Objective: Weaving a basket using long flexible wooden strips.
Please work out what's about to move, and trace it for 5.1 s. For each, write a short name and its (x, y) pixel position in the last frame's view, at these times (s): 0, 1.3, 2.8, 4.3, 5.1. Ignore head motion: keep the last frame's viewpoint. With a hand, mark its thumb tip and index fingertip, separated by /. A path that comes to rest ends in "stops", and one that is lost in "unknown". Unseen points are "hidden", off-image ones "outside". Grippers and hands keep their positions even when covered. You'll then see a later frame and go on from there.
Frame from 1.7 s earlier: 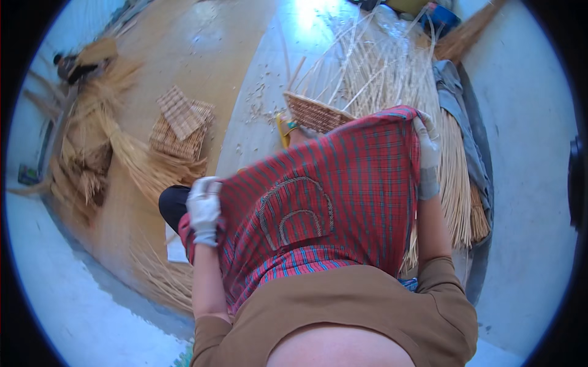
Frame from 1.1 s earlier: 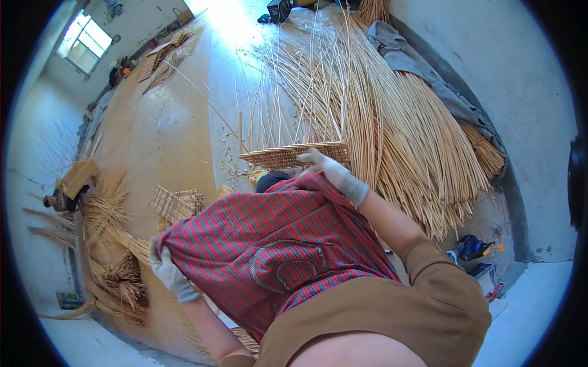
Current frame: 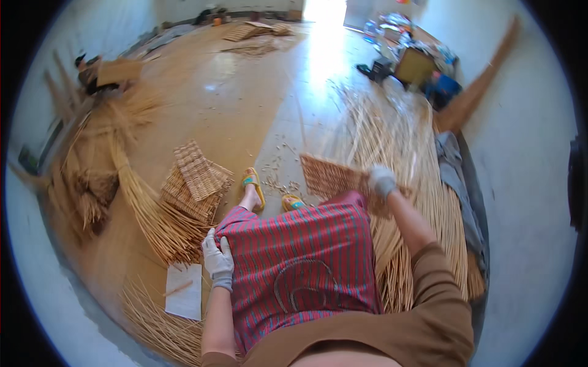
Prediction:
partly woven wicker basket with upright stakes: (338, 179) (293, 233) (266, 232) (266, 257) (256, 258)
bunch of long willow rods: (377, 151) (377, 151) (384, 192) (383, 185) (375, 152)
left hand: (223, 238)/(211, 229) (241, 244)/(249, 237) (228, 243)/(238, 237) (210, 239)/(221, 234) (204, 216)/(217, 213)
right hand: (370, 178)/(369, 173) (305, 251)/(302, 241) (349, 248)/(367, 245) (356, 209)/(383, 205) (349, 201)/(369, 192)

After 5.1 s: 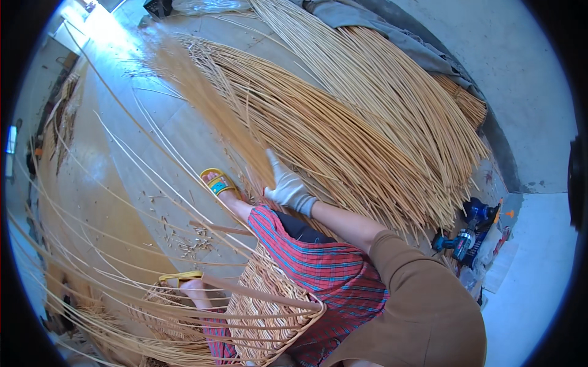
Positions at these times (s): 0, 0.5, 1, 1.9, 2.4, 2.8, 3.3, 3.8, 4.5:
partly woven wicker basket with upright stakes: (268, 307) (262, 317) (263, 308) (245, 310) (246, 307) (269, 329) stops
bunch of long willow rods: (221, 115) (232, 147) (272, 166) stops
thick long willow strip: hidden hidden hidden hidden hidden (347, 232) (360, 250) (419, 315) (416, 253)
left hand: (207, 340)/(207, 322) (215, 332)/(220, 316) (244, 358)/(243, 333) (231, 357)/(231, 340) (232, 352)/(233, 334) (346, 343)/(335, 335) outside/(337, 348) (299, 363)/(313, 363) (321, 331)/(312, 317)
right hand: (266, 188)/(274, 148) (259, 197)/(269, 165) (341, 170)/(339, 163) (362, 180)/(359, 168) (391, 178)/(393, 174) (353, 249)/(342, 250) (384, 232)/(381, 234) (485, 285)/(458, 302) (379, 263)/(379, 250)

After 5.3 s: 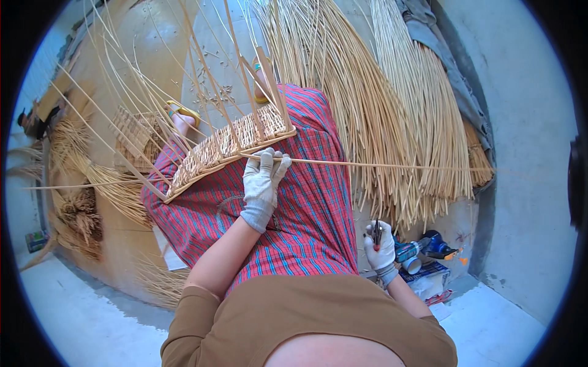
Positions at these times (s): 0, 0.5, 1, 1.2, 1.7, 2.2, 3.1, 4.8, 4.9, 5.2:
red-handled pruning shears: (377, 235) (268, 178) (279, 176) (291, 169) (268, 186) (265, 219) hidden hidden hidden hidden
thick long willow strip: (358, 164) (289, 186) (326, 212) (309, 202) (304, 206) (305, 155) (302, 123) (409, 97) (411, 96) (327, 124)
left hand: (266, 154)/(270, 152) (283, 185)/(284, 182) (285, 188)/(286, 184) (269, 182)/(272, 180) (238, 195)/(241, 201) (240, 186)/(238, 194) (266, 193)/(264, 213) (221, 158)/(225, 151) stops
right hand: (366, 239)/(373, 222) (295, 183)/(288, 146) (299, 189)/(301, 172) (295, 194)/(297, 184) (279, 202)/(277, 187) (276, 218)/(275, 204) (325, 171)/(323, 157) (402, 90)/(399, 93) (407, 85)/(404, 88) (331, 116)/(326, 117)

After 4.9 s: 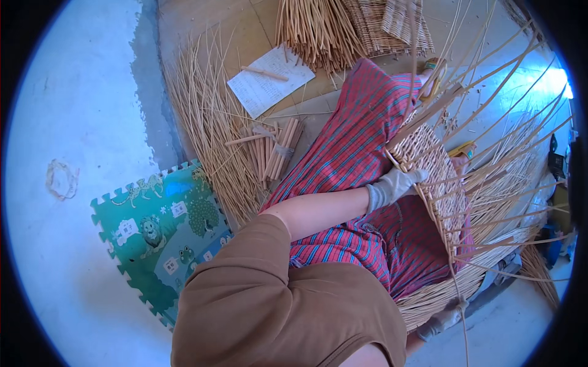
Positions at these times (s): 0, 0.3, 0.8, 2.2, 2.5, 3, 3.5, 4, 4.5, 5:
thick long willow strip: (460, 307) (462, 289) (434, 262) (429, 241) (410, 229) (381, 236) (364, 228) (411, 252) stops
thin long willow strip: hidden hidden hidden (173, 108) (368, 119) (410, 202) (395, 213) stops
thin long willow strip: hidden hidden hidden hidden hidden (410, 206) (409, 229) stops
long tan willow strip: hidden hidden hidden hidden hidden hidden hidden hidden (317, 34) (402, 143)
left hand: (424, 171)/(425, 166) (422, 171)/(419, 163) (307, 146)/(325, 148) (219, 124)/(221, 117) (359, 181)/(383, 154) (372, 179)/(394, 175) (320, 78)/(320, 78) (332, 63)/(325, 59) (328, 53)/(330, 58) (371, 252)/(378, 247)
right hand: (466, 302)/(463, 296) (462, 284)/(458, 271) (431, 247)/(422, 235) (405, 254)/(404, 244) (405, 235)/(405, 227) (394, 232)/(393, 218) (396, 233)/(400, 226) (398, 238)/(401, 230) (397, 232)/(400, 223) (403, 235)/(401, 229)

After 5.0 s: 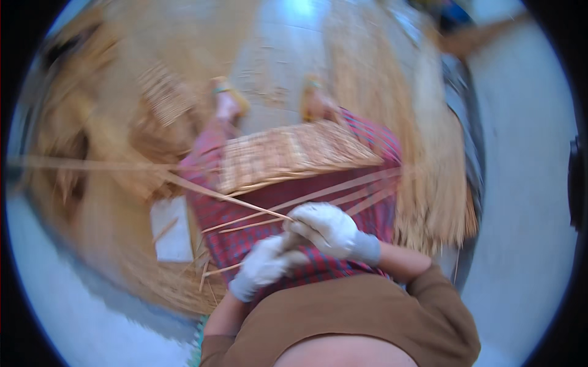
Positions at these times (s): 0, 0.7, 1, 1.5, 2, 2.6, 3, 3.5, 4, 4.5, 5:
red-handled pruning shears: hidden (339, 227) (337, 231) (391, 225) (391, 223) hidden hidden hidden hidden hidden hidden
long tan willow strip: (216, 195) (395, 166) (410, 163) (450, 172) (460, 179) (401, 179) (329, 254) (299, 266) (296, 255) (378, 153) (290, 103)
left hand: (302, 257)/(308, 246) (334, 168)/(325, 182) (352, 168)/(347, 176) (379, 166)/(376, 167) (377, 156)/(371, 156) (306, 211)/(310, 212) (268, 190)/(287, 193) (266, 197)/(279, 209) (260, 192)/(272, 198) (276, 200)/(286, 207) (275, 171)/(271, 155)
right hand: (294, 228)/(291, 225) (336, 238)/(349, 228) (343, 236)/(348, 225) (390, 232)/(405, 215) (386, 219)/(393, 213) (414, 173)/(389, 179) (295, 243)/(280, 228) (288, 262)/(263, 253) (279, 252)/(261, 243) (324, 169)/(319, 169) (282, 83)/(284, 54)

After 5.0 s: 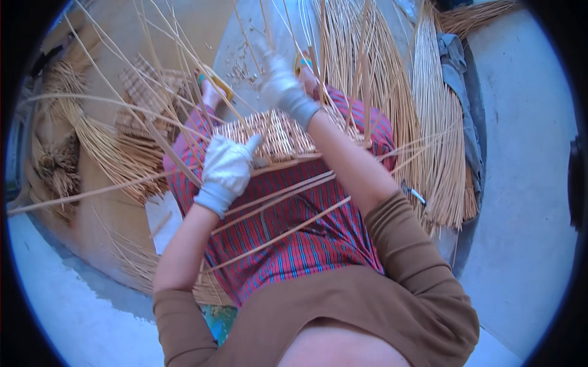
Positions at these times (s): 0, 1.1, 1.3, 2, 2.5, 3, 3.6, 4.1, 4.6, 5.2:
partly woven wicker basket with upright stakes: (280, 139) (268, 142) (270, 142) (273, 140) (284, 132) (278, 133) (275, 136) (280, 142) (280, 140) (279, 147)
thick long willow strip: (308, 221) (308, 221) (308, 221) (308, 221) (308, 221) (308, 221) (308, 221) (308, 221) (311, 241) (377, 196)
thin long willow strip: (299, 191) (299, 191) (293, 197) (354, 184) (353, 181) (366, 155) (385, 163) stops
long tan willow strip: (266, 92) (379, 159) (379, 159) (379, 159) (379, 159) hidden hidden (383, 102) (385, 188) (385, 188)
left hand: (260, 161)/(255, 144) (243, 143)/(237, 107) (248, 137)/(247, 102) (248, 128)/(240, 91) (253, 158)/(285, 144) (252, 153)/(295, 142) (269, 155)/(281, 135) (275, 144)/(301, 107) (271, 141)/(289, 112) (263, 147)/(282, 114)
right hand: (262, 66)/(264, 36) (271, 195)/(259, 172) (270, 218)/(263, 206) (332, 183)/(322, 174) (309, 175)/(295, 170) (315, 152)/(307, 148) (266, 104)/(258, 68) (300, 163)/(302, 122) (285, 260)/(258, 249) (385, 200)/(374, 187)

